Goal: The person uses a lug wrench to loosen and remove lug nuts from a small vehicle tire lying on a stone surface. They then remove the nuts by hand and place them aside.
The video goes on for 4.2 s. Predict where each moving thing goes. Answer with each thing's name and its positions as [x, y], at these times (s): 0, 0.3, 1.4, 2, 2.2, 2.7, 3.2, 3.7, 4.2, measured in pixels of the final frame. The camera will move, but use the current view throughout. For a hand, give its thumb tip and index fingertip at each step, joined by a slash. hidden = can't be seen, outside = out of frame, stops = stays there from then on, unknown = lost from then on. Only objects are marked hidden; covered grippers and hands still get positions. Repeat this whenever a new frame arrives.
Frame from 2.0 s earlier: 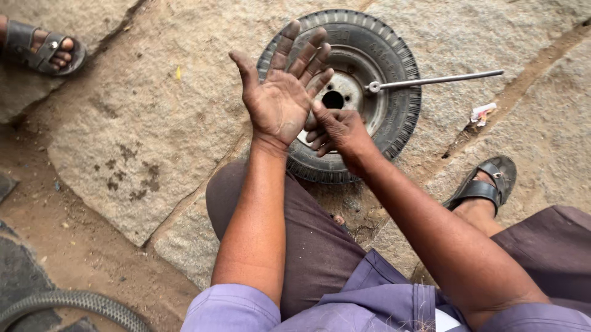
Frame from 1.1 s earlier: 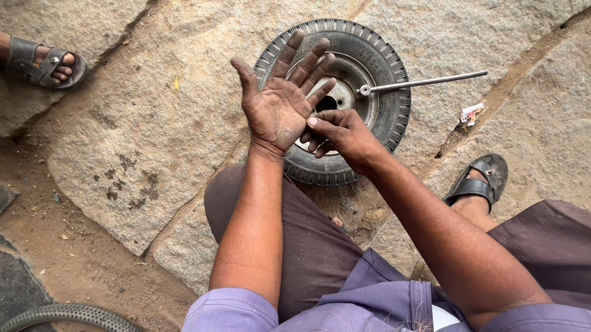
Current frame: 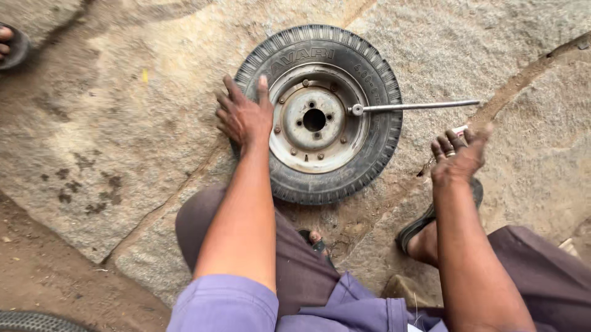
small tire on silver rim: [315, 116] [316, 113] [305, 119] [320, 125] [322, 137] [304, 129] [297, 123] [303, 123] [314, 129]
long steel wrench handle: [416, 106] [419, 88] hidden [304, 100] [303, 141] [305, 165] [400, 94] [410, 104] [288, 100]
short metal socket: [350, 111] [352, 123] hidden hidden hidden hidden [349, 118] [363, 122] hidden
left hand: [261, 79]/[217, 74] [264, 91]/[222, 87] [262, 101]/[218, 100] [202, 97]/[241, 97] [202, 93]/[239, 91] [266, 112]/[221, 92] [270, 102]/[220, 93] [277, 103]/[227, 93] [245, 108]/[237, 111]
right hand: [491, 116]/[463, 120] [512, 71]/[473, 73] [196, 36]/[206, 14] [282, 127]/[290, 101] [282, 153]/[288, 130] [276, 218]/[273, 197] [482, 82]/[504, 80] [482, 52]/[488, 67] [271, 126]/[282, 93]

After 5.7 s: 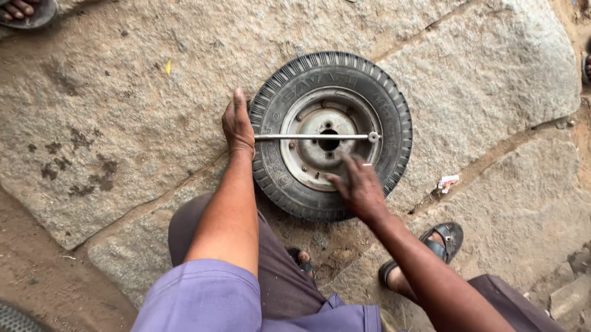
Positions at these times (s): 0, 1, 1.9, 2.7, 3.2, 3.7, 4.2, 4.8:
small tire on silver rim: [329, 137] [322, 135] [326, 131] [328, 134] [326, 132] [318, 134] [325, 112] [325, 110]
long steel wrench handle: [316, 136] [366, 136] [351, 146] [355, 161] [354, 158] [375, 191] [406, 144] [421, 130]
short metal socket: hidden [354, 139] [337, 154] [341, 164] [339, 162] [337, 162] [361, 124] hidden
left hand: [236, 87]/[245, 90] [257, 91]/[245, 99] [261, 97]/[249, 104] [262, 93]/[246, 97] [261, 92]/[244, 96] [290, 107]/[245, 76] [287, 105]/[239, 86] [280, 103]/[235, 97]
right hand: [320, 170]/[330, 146] [360, 147]/[361, 136] [350, 146]/[352, 142] [350, 157]/[356, 156] [351, 169]/[357, 158] [377, 192]/[404, 178] [423, 160]/[420, 149] [500, 166]/[461, 152]

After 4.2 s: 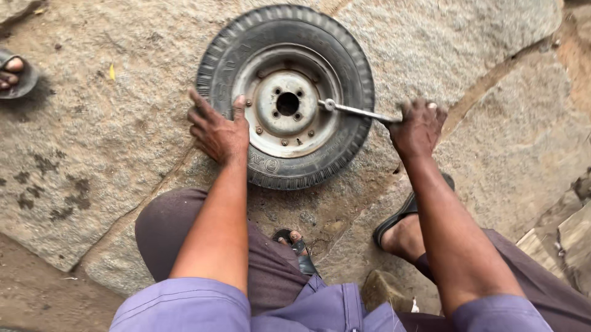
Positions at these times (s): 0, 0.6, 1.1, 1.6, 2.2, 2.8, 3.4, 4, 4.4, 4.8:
small tire on silver rim: [286, 100] [285, 97] [290, 91] [270, 92] [263, 88] [275, 91] [277, 108] [284, 107] [301, 103] [305, 104]
long steel wrench handle: [377, 116] [386, 98] [386, 98] [386, 98] [370, 98] [362, 48] [362, 48] [334, 33] [303, 71] [291, 105]
left hand: [244, 100]/[188, 90] [233, 99]/[183, 102] [280, 49]/[250, 31] outside/[293, 11] outside/[291, 15] outside outside [207, 134]/[209, 143] [225, 124]/[218, 134] [228, 128]/[216, 121]
right hand: [400, 129]/[395, 118] [479, 120]/[439, 113] [468, 107]/[441, 105] [434, 150]/[430, 140] [476, 100]/[444, 101] [442, 27]/[417, 31] [349, 126]/[371, 106] [340, 5]/outside [214, 56]/[242, 21] [204, 141]/[206, 106]

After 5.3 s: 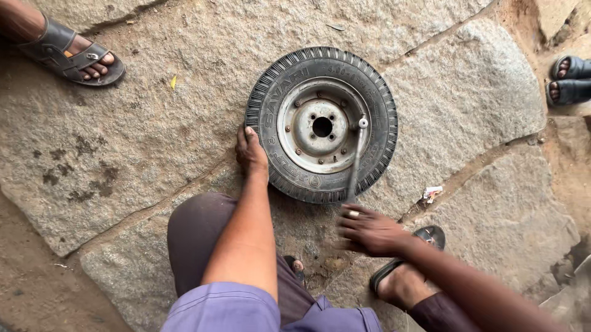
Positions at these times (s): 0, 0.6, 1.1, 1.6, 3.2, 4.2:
small tire on silver rim: [321, 126] [320, 121] [322, 108] [327, 119] [326, 110] [320, 114]
long steel wrench handle: [356, 172] [385, 172] [385, 89] [319, 102] hidden [345, 143]
short metal socket: [356, 125] [356, 124] [355, 112] [357, 98] hidden hidden
left hand: [247, 131]/[244, 125] [254, 136]/[246, 139] [256, 128]/[246, 132] [258, 140]/[255, 141] [258, 129]/[251, 130] [246, 132]/[245, 128]
right hand: [337, 245]/[342, 230] [432, 188]/[411, 187] [389, 7]/[388, 12] [259, 99]/[263, 81] unknown

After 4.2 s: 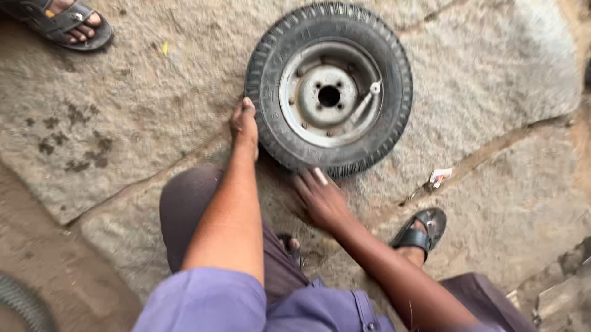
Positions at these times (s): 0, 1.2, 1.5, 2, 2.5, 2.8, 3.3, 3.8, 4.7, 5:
small tire on silver rim: [329, 92] [323, 77] [328, 86] [327, 85] [327, 83] [331, 83] [327, 83] [325, 82] [329, 81] [323, 80]
long steel wrench handle: [351, 127] [334, 41] [313, 78] [420, 123] [385, 64] [324, 86] [374, 117] [375, 84] [330, 84] [311, 84]
short metal socket: hidden [357, 67] [350, 55] [371, 88] [366, 84] [363, 80] [357, 73] [357, 79] hidden hidden
left hand: [248, 102]/[247, 98] [252, 99]/[247, 101] [257, 104]/[256, 107] [246, 96]/[245, 93] [248, 95]/[248, 96] [249, 97]/[250, 97] [246, 93]/[246, 89] [249, 94]/[245, 95] [247, 94]/[250, 94] [239, 98]/[248, 99]
right hand: [296, 194]/[309, 186] outside [248, 110]/[250, 82] [409, 182]/[406, 175] [412, 9]/[427, 7] [276, 101]/[288, 77] [341, 143]/[346, 139] [383, 94]/[375, 68] [281, 5]/outside [267, 86]/[270, 76]

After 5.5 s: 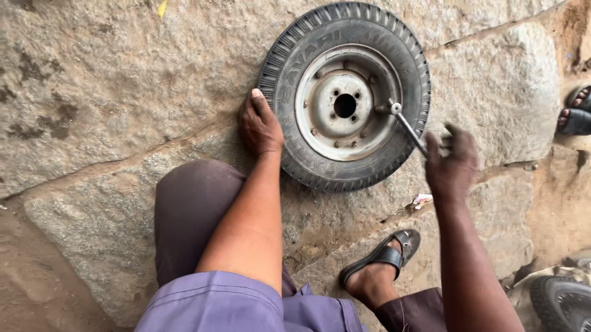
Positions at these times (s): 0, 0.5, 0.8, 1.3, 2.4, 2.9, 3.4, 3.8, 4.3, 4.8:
small tire on silver rim: [344, 101] [348, 100] [344, 97] [343, 94] [348, 98] [348, 97] [346, 92] [345, 99] [349, 100] [349, 67]
long steel wrench handle: [421, 148] [397, 108] [397, 110] [398, 103] [415, 153] [431, 158] [403, 182] [366, 159] [389, 189] [575, 300]
short metal socket: [382, 109] [380, 110] [373, 106] [372, 103] [395, 108] stops
left hand: [257, 88]/[257, 87] [259, 86]/[257, 84] [257, 84]/[256, 83] [258, 82]/[257, 85] [260, 80]/[261, 86] [258, 79]/[259, 84] [259, 77]/[258, 80] [256, 79]/[254, 83] [264, 76]/[253, 65] [323, 119]/[316, 117]
right hand: [413, 129]/[429, 119] [390, 109]/[402, 96] [389, 106]/[398, 90] [396, 115]/[403, 96] [406, 152]/[398, 155] [420, 152]/[423, 145] [389, 158]/[382, 158] [364, 154]/[352, 150] [388, 196]/[377, 196] [548, 300]/[533, 301]

